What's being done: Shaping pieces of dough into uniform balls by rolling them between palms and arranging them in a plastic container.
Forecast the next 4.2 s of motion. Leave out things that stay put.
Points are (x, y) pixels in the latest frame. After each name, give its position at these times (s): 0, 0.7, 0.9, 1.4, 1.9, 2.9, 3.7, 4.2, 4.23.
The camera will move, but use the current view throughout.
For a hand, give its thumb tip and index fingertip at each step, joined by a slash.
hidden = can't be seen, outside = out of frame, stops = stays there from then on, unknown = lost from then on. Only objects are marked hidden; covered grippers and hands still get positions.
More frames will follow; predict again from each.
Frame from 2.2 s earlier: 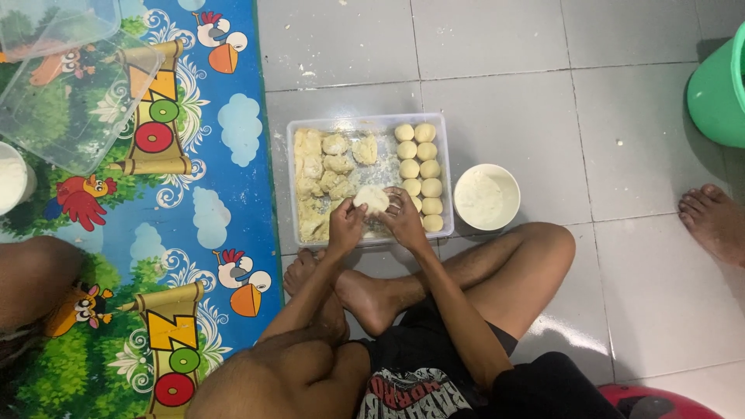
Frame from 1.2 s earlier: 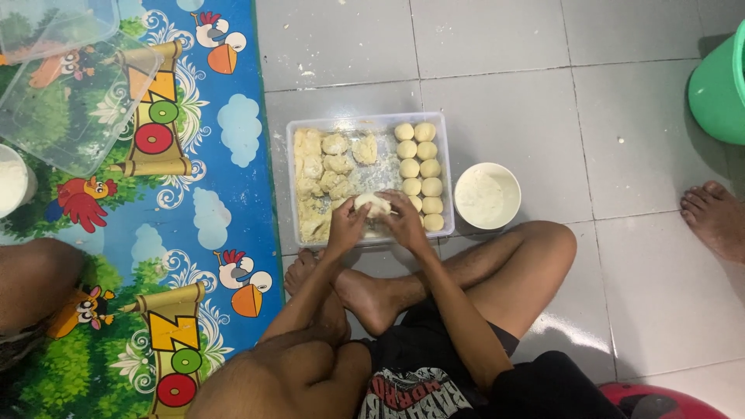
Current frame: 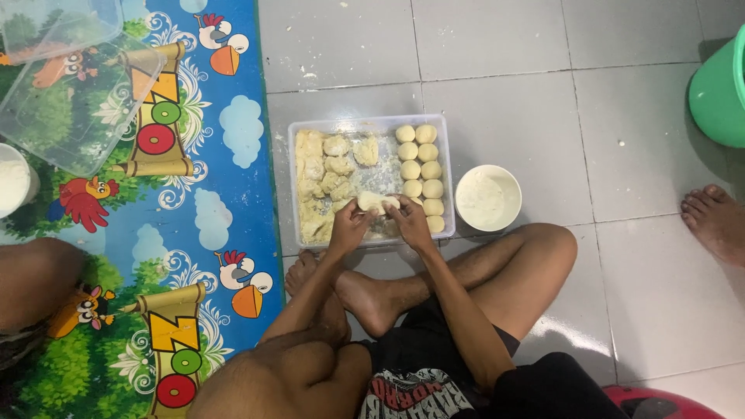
pale yellow dough piece: (376, 203) (375, 204) (372, 205) (370, 206) (372, 205) (359, 211) (366, 216) (360, 213) (356, 212)
left hand: (375, 212)/(370, 202) (374, 211)/(371, 202) (370, 211)/(369, 206) (364, 205)/(363, 201) (372, 211)/(370, 199) (355, 202)/(365, 204) (360, 202)/(370, 215) (370, 206)/(373, 200) (363, 202)/(369, 201)
right hand: (387, 207)/(384, 200) (383, 212)/(379, 208) (383, 211)/(379, 213) (382, 213)/(379, 202) (376, 214)/(383, 206) (365, 232)/(371, 209) (368, 229)/(371, 207) (365, 229)/(365, 211) (363, 234)/(362, 212)

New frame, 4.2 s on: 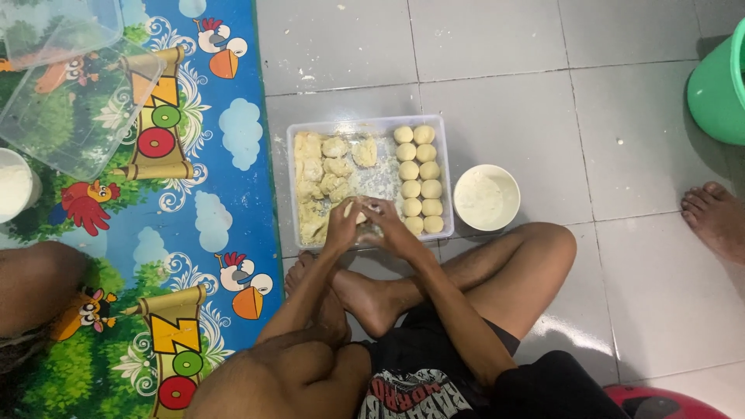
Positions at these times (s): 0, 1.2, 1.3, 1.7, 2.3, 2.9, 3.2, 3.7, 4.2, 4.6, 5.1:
pale yellow dough piece: (356, 213) (392, 204) (399, 205) (402, 209) (392, 200) (403, 213) (403, 203) (407, 206) (396, 202) (412, 206) (403, 213)
right hand: (363, 235)/(362, 212) (389, 201)/(387, 200) (397, 195)/(392, 197) (409, 184)/(405, 203) (399, 193)/(390, 193) (410, 185)/(412, 208) (412, 182)/(408, 195) (417, 181)/(404, 192) (407, 186)/(400, 188) (413, 185)/(407, 193) (407, 185)/(407, 207)

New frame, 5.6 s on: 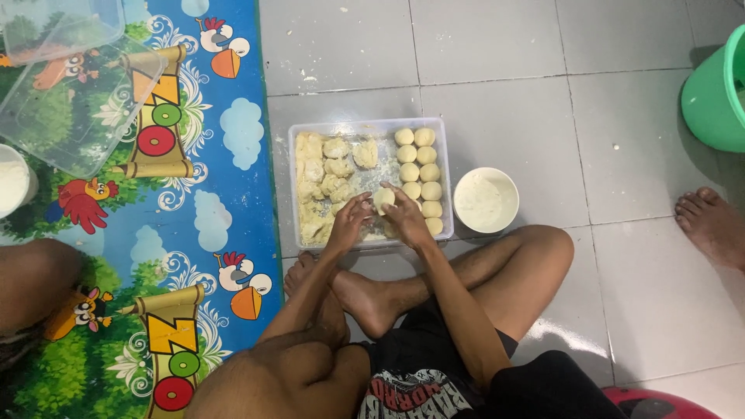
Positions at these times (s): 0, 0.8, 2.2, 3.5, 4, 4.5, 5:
pale yellow dough piece: (383, 199) (361, 208) (352, 212) (354, 215) (375, 207) (364, 206) (367, 201)
left hand: (366, 203)/(370, 193) (351, 201)/(361, 197) (351, 194)/(354, 198) (350, 194)/(358, 211) (376, 216)/(372, 196) (357, 204)/(360, 201) (362, 203)/(361, 195)
right hand: (380, 208)/(384, 181) (364, 220)/(369, 197) (377, 203)/(383, 206) (356, 233)/(357, 199) (371, 215)/(375, 202) (365, 219)/(373, 200) (371, 211)/(374, 202)

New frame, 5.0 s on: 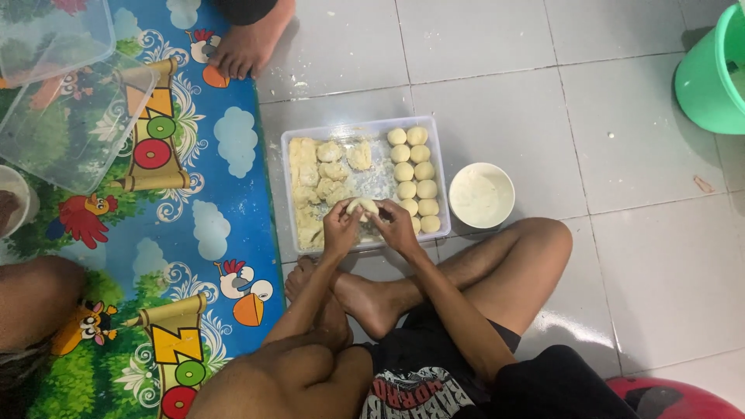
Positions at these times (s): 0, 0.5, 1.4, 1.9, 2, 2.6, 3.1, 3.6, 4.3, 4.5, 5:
left hand: (358, 207)/(357, 199) (354, 211)/(361, 197) (364, 210)/(367, 200) (357, 208)/(357, 200) (359, 209)/(357, 200) (370, 214)/(362, 197) (367, 212)/(361, 199) (360, 211)/(364, 207) (367, 219)/(370, 200) (375, 221)/(369, 199) (352, 205)/(361, 199)
right hand: (368, 215)/(370, 205) (369, 215)/(376, 199) (366, 223)/(370, 222) (366, 224)/(366, 213) (368, 223)/(367, 212) (371, 220)/(371, 206) (366, 222)/(365, 203) (367, 221)/(371, 204) (375, 213)/(375, 216) (376, 209)/(373, 211) (365, 223)/(371, 197)

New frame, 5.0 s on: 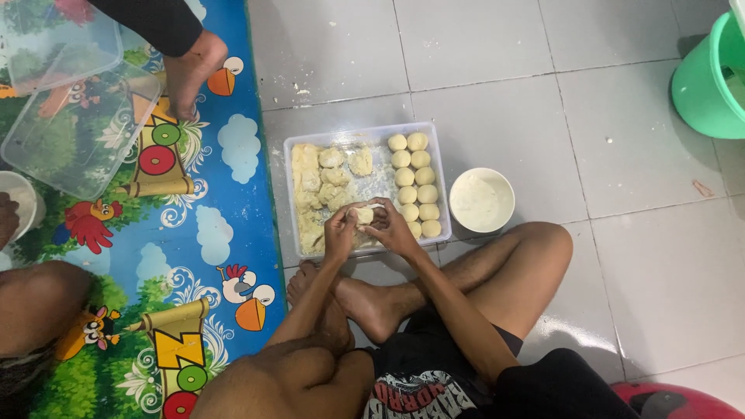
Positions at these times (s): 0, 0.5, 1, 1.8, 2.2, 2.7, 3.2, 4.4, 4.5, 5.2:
left hand: (351, 209)/(360, 203) (380, 227)/(366, 194) (359, 216)/(361, 208) (375, 223)/(369, 198) (353, 213)/(354, 204) (371, 219)/(362, 198) (354, 213)/(354, 203) (350, 211)/(363, 197) (355, 212)/(367, 197) (371, 223)/(357, 200)
right hand: (364, 227)/(370, 201) (377, 210)/(372, 210) (369, 215)/(367, 214) (376, 208)/(375, 224) (365, 218)/(366, 230) (376, 209)/(370, 221) (371, 217)/(361, 219) (372, 217)/(366, 211) (373, 217)/(368, 207) (369, 235)/(366, 206)

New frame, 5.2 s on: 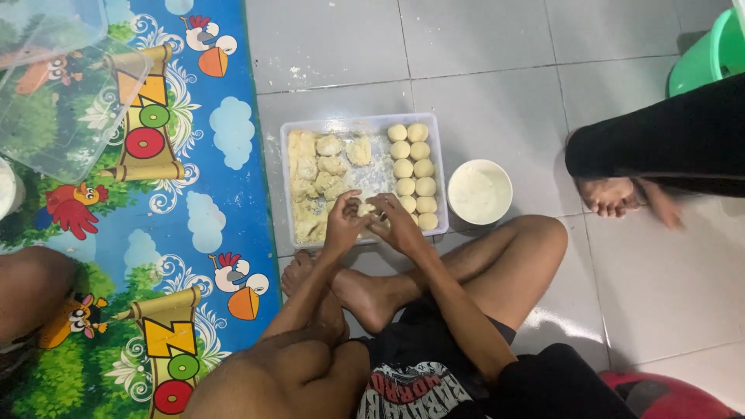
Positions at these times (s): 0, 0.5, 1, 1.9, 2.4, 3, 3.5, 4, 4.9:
pale yellow dough piece: (365, 209) (483, 183) (466, 194) (464, 198) (465, 199) (467, 201) (467, 201) (467, 201) (470, 206)
left hand: (372, 216)/(358, 191) (373, 215)/(365, 195) (373, 214)/(366, 196) (369, 214)/(367, 199) (369, 213)/(368, 201) (369, 214)/(369, 205) stops
right hand: (371, 227)/(368, 199) (472, 188)/(485, 173) (459, 205)/(463, 196) (455, 213)/(465, 202) (462, 208)/(470, 201) (474, 229)/(479, 216) (481, 207)/(482, 201) (482, 210)/(480, 201) (460, 210)/(471, 199)

